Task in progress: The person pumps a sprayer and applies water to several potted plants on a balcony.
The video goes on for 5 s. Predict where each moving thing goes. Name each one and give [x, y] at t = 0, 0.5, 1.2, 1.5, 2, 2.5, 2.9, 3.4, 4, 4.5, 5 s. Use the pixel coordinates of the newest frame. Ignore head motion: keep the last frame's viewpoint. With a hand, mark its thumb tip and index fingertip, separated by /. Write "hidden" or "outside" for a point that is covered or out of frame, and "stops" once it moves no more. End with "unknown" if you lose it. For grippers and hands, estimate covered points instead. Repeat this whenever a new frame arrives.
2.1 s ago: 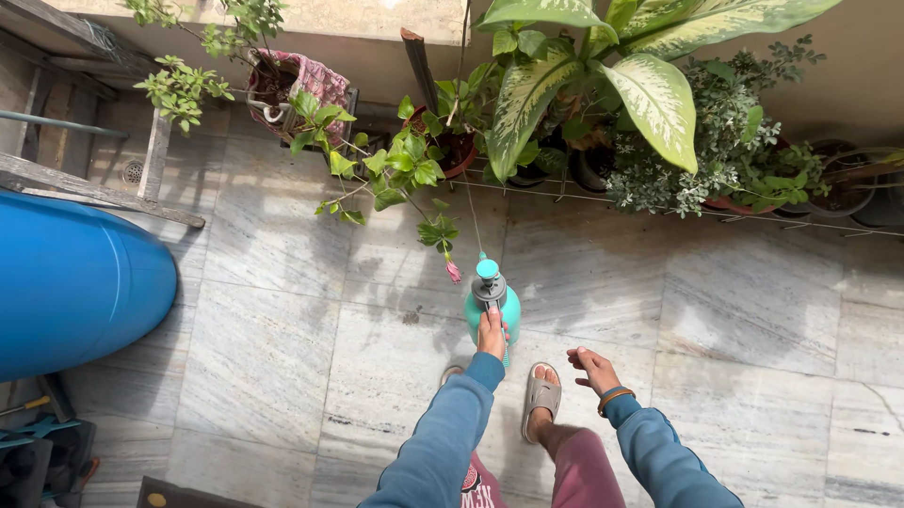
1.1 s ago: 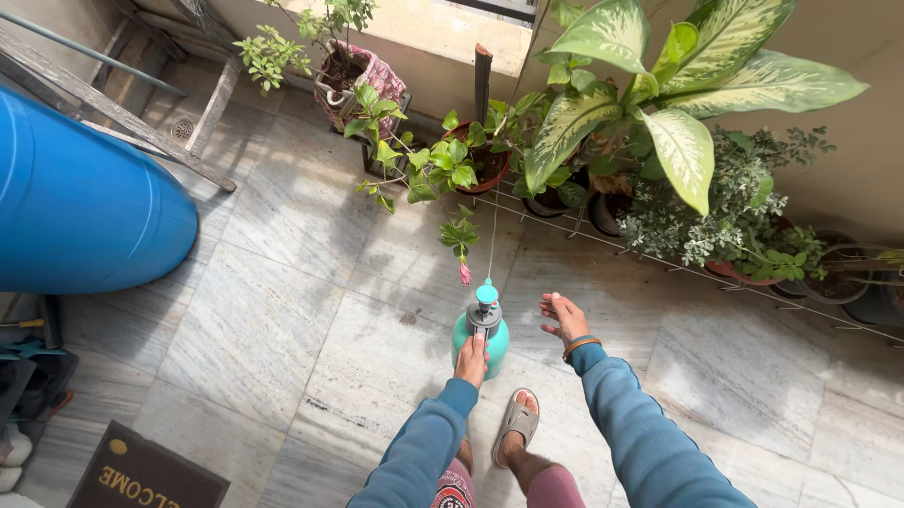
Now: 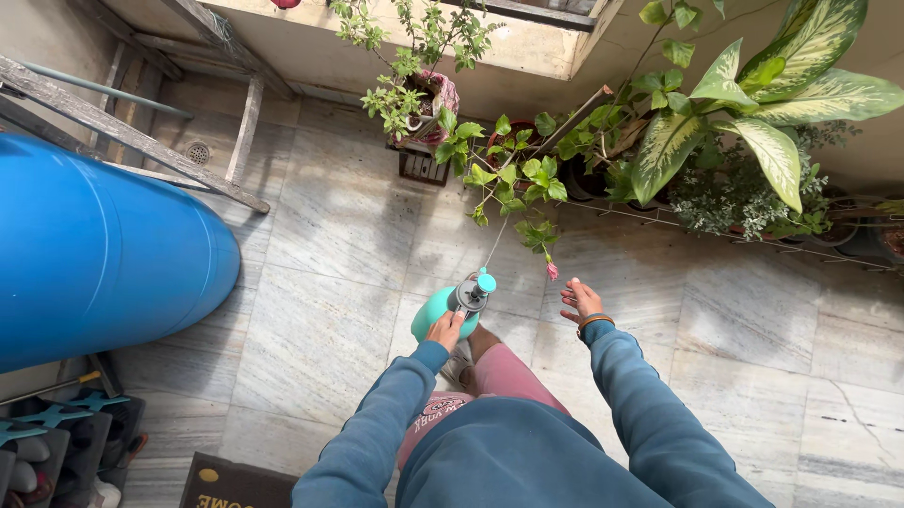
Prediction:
teal pump sprayer bottle: [451, 309] [411, 265] [388, 197] [394, 187] [395, 178] [388, 170] [399, 163] [406, 176] [408, 170] [409, 171] [399, 173]
left hand: [460, 311]/[456, 323] [409, 269]/[407, 284] [389, 196]/[385, 216] [395, 184]/[392, 204] [396, 178]/[391, 198] [386, 170]/[379, 192] [399, 161]/[392, 182] [409, 173]/[400, 192] [412, 170]/[402, 188] [410, 170]/[401, 188] [396, 169]/[390, 191]
right hand: [572, 275]/[564, 280] [506, 203]/[515, 208] [475, 229]/[485, 207] [497, 237]/[494, 221] [482, 230]/[485, 214] [463, 196]/[480, 168] [478, 223]/[486, 190] stops

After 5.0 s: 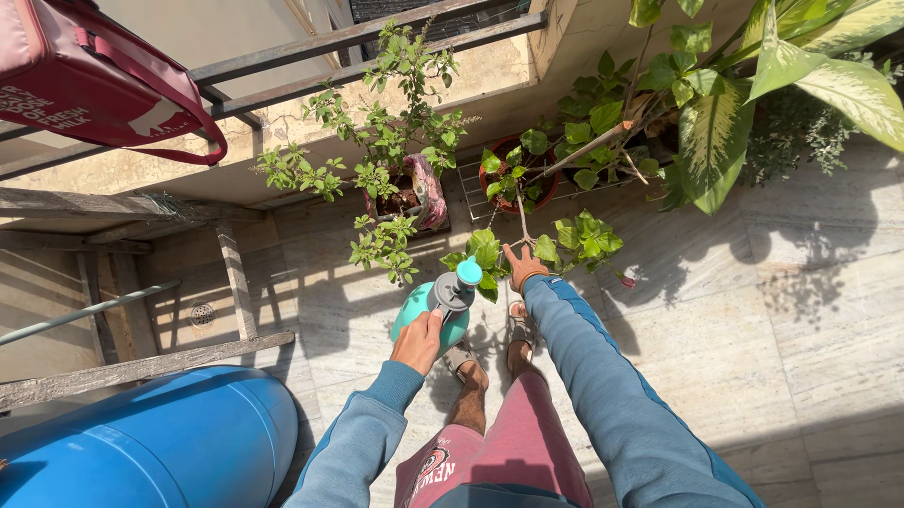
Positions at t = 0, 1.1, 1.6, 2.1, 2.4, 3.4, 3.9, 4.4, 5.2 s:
teal pump sprayer bottle: [438, 308] [433, 311] [426, 326] [430, 340] [435, 343] [473, 358] [475, 363] [493, 370] [586, 360]
left hand: [436, 310]/[437, 328] [432, 310]/[432, 331] [423, 323]/[426, 343] [430, 337]/[431, 352] [436, 345]/[438, 360] [480, 361]/[481, 369] [485, 363]/[481, 371] [504, 376]/[499, 381] [582, 362]/[586, 369]
right hand: [516, 282]/[504, 244] [514, 280]/[503, 242] [521, 277]/[504, 242] [538, 266]/[514, 235] [540, 267]/[520, 240] [538, 240]/[530, 232] [529, 242]/[521, 233] [502, 245]/[505, 243] [695, 329]/[695, 307]

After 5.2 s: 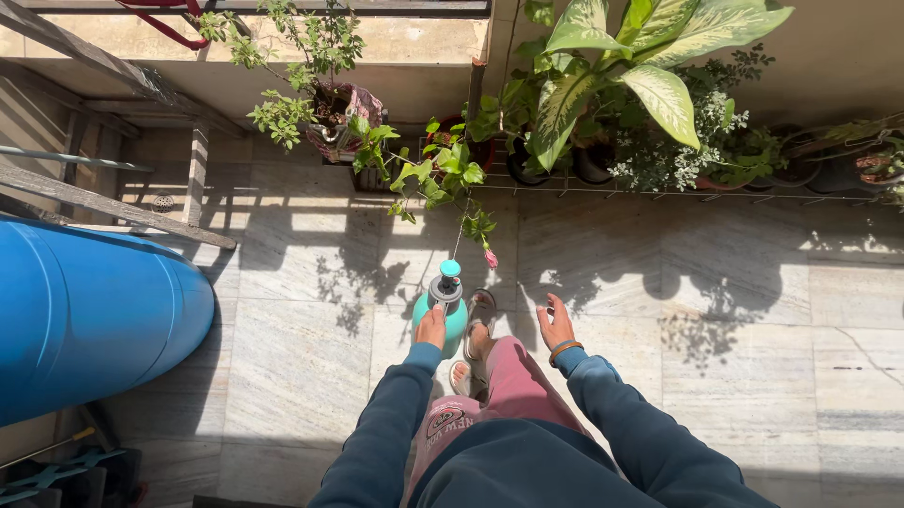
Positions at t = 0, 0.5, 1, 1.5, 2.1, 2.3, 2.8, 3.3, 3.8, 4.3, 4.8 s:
teal pump sprayer bottle: [442, 308] [472, 310] [489, 321] [516, 293] [519, 286] [520, 284] [524, 297] [517, 303] [523, 297] stops
left hand: [435, 305]/[443, 319] [465, 302]/[477, 318] [485, 311]/[496, 328] [512, 286]/[518, 293] [513, 278]/[516, 286] [516, 277]/[521, 285] [520, 289]/[522, 298] [513, 296]/[515, 304] [526, 292]/[530, 298] [528, 292]/[535, 299] [525, 288]/[528, 298]
right hand: [538, 306]/[549, 292] [568, 286]/[571, 277] [583, 288]/[586, 278] [595, 288]/[595, 278] [607, 285]/[604, 276] [608, 285]/[606, 278] [597, 275]/[594, 269] [558, 254]/[552, 257] [539, 274]/[536, 301] [535, 284]/[529, 296] [534, 284]/[523, 301]

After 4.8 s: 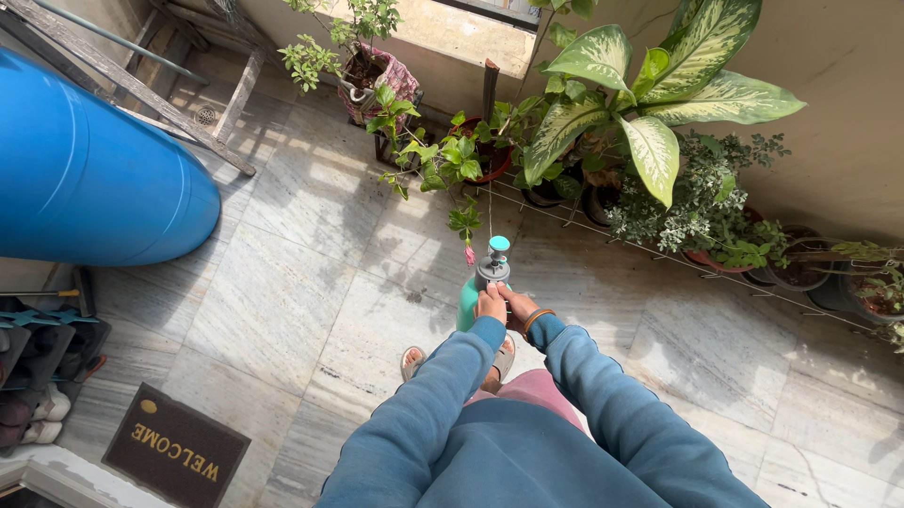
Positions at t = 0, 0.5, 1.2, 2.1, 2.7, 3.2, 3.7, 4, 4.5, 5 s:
teal pump sprayer bottle: [484, 289] [490, 283] [520, 278] [532, 250] [545, 239] [544, 236] [532, 240] [529, 233] [537, 237] [540, 232]
left hand: [491, 283]/[493, 295] [491, 277]/[491, 288] [489, 282]/[486, 295] [393, 312]/[394, 325] [465, 179]/[457, 185] [617, 218]/[610, 212] [619, 309]/[583, 302] [462, 151]/[464, 164] [459, 191]/[459, 204] [448, 200]/[444, 211]
right hand: [499, 281]/[485, 295] [500, 275]/[481, 286] [526, 254]/[519, 279] [536, 227]/[532, 253] [545, 219]/[541, 244] [549, 226]/[548, 249] [536, 218]/[533, 242] [535, 214]/[531, 238] [540, 219]/[535, 242] [545, 213]/[541, 238]

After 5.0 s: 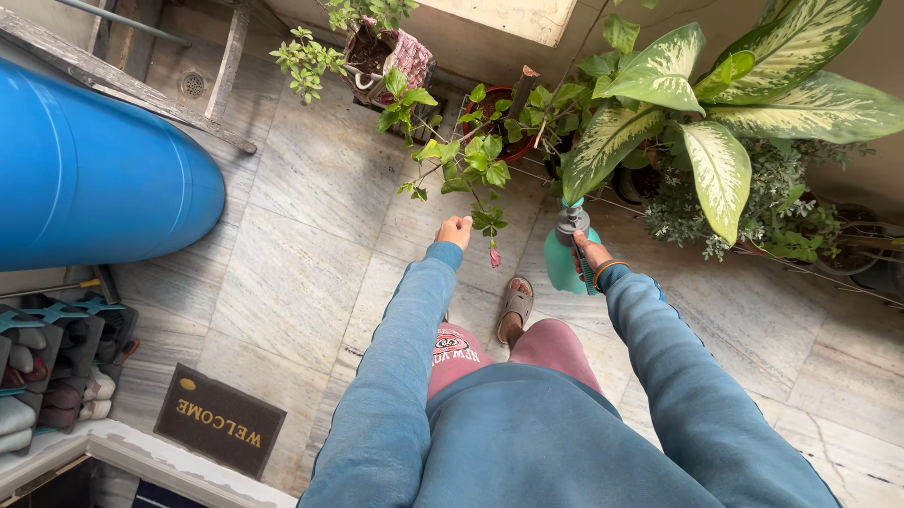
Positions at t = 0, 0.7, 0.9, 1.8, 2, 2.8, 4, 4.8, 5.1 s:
teal pump sprayer bottle: [571, 248] [527, 256] [516, 257] [530, 271] [517, 278] [441, 191] [429, 153] [448, 176] [443, 176]
left hand: [469, 217]/[465, 227] [461, 197]/[455, 208] [462, 195]/[455, 206] [458, 205]/[451, 214] [451, 196]/[446, 206] [366, 193]/[368, 206] [361, 145]/[364, 160] [363, 158]/[365, 175] [364, 164]/[366, 181]
right hand: [576, 229]/[571, 254] [540, 234]/[537, 259] [530, 236]/[525, 261] [544, 253]/[538, 277] [527, 261]/[526, 288] [445, 152]/[452, 186] [436, 118]/[442, 154] [447, 137]/[455, 173] [441, 138]/[450, 174]

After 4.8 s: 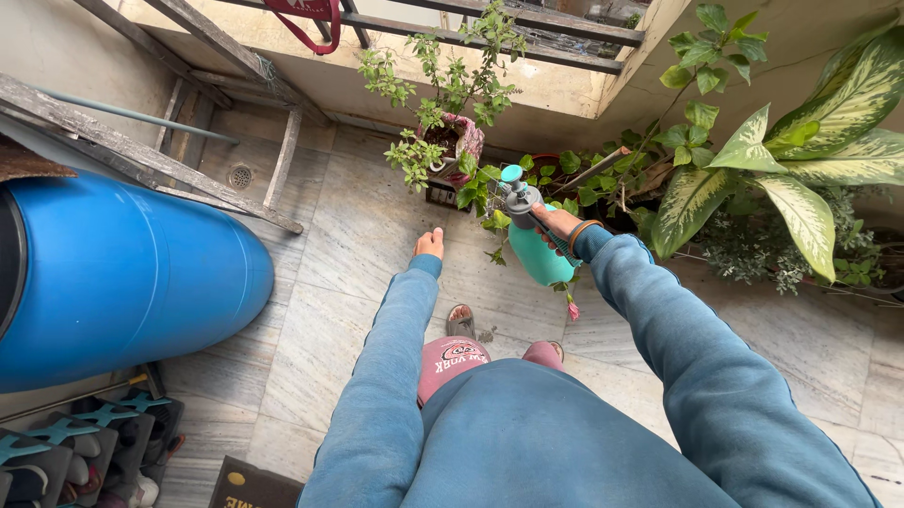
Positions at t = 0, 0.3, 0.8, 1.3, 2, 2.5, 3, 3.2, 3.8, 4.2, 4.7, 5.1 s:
teal pump sprayer bottle: [535, 237] [534, 239] [531, 238] [522, 241] [549, 321] [644, 369] [694, 355] [691, 349] [695, 336] [702, 324] [712, 320] [711, 321]
left hand: [439, 224]/[438, 238] [440, 229]/[439, 244] [436, 228]/[435, 241] [440, 223]/[437, 236] [483, 230]/[479, 244] [577, 308]/[574, 322] [611, 341]/[608, 353] [615, 336]/[612, 347] [606, 347]/[604, 357] stops
right hand: [535, 202]/[541, 234] [531, 205]/[539, 236] [534, 201]/[538, 232] [528, 210]/[534, 242] [575, 311]/[562, 335] [659, 353]/[641, 373] [702, 330]/[687, 354] [701, 324]/[687, 348] [699, 312]/[690, 335] [708, 302]/[700, 324] [720, 297]/[707, 320] [724, 300]/[710, 322]

